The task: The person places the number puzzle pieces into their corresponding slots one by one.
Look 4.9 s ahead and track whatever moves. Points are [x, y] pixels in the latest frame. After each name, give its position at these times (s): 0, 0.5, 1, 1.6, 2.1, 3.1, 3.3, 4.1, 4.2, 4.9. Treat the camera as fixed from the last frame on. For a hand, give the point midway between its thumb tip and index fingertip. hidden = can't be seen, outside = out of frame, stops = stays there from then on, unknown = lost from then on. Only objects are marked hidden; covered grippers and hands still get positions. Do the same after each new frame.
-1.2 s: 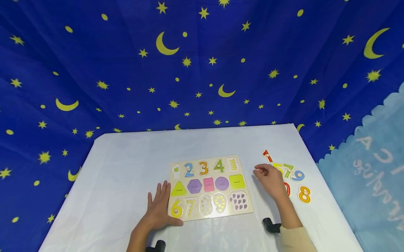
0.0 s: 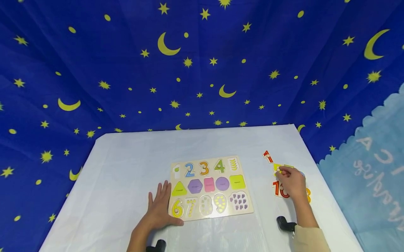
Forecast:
yellow number 5 puzzle piece: [278, 169] [278, 169] [278, 169] [275, 170] [262, 167] [245, 165] [241, 165] [233, 163] stops
right hand: [278, 171] [278, 170] [278, 171] [275, 169] [263, 167] [244, 164] [241, 165] [232, 164] stops

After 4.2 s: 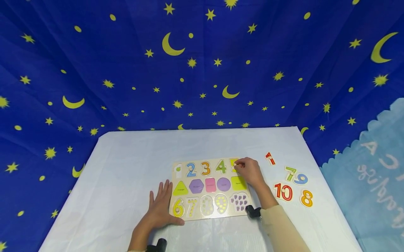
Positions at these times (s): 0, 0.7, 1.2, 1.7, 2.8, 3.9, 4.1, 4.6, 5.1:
right hand: [234, 165] [234, 166] [240, 165] [247, 167] [267, 176] [282, 188] [281, 190] stops

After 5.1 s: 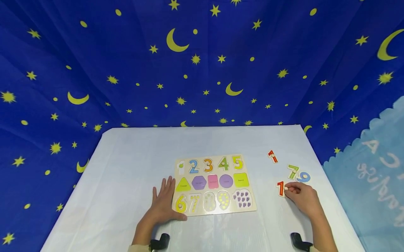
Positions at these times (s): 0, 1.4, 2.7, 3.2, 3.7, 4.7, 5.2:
red number 10 puzzle piece: [285, 189] [286, 189] [270, 187] [262, 188] [251, 191] [241, 199] [242, 198]
right hand: [285, 190] [285, 189] [271, 186] [262, 187] [252, 191] [241, 199] [242, 200]

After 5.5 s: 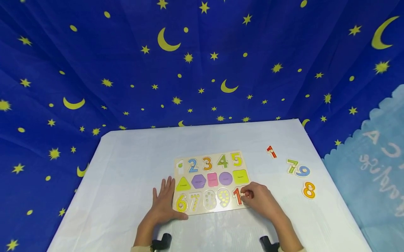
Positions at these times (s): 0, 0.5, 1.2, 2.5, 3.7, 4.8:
right hand: [240, 196] [257, 188] [273, 186] [310, 190] stops

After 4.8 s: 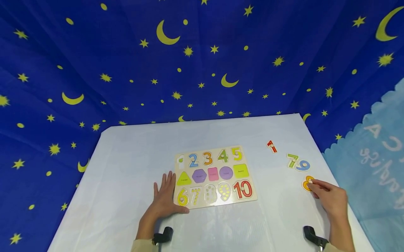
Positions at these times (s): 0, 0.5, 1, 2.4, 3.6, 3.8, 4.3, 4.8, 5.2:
orange number 8 puzzle piece: [309, 183] [307, 184] [293, 181] [267, 182] [246, 184] [243, 185] [236, 185] [224, 188] [216, 190]
right hand: [310, 182] [309, 183] [294, 180] [267, 181] [245, 185] [243, 186] [236, 186] [224, 188] [216, 190]

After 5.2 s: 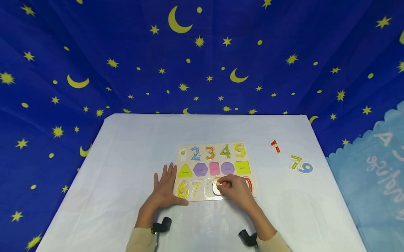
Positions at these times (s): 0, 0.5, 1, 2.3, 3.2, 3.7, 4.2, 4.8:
right hand: [217, 186] [210, 188] [209, 188] [236, 177] [253, 170] [265, 165] [280, 160] [300, 161]

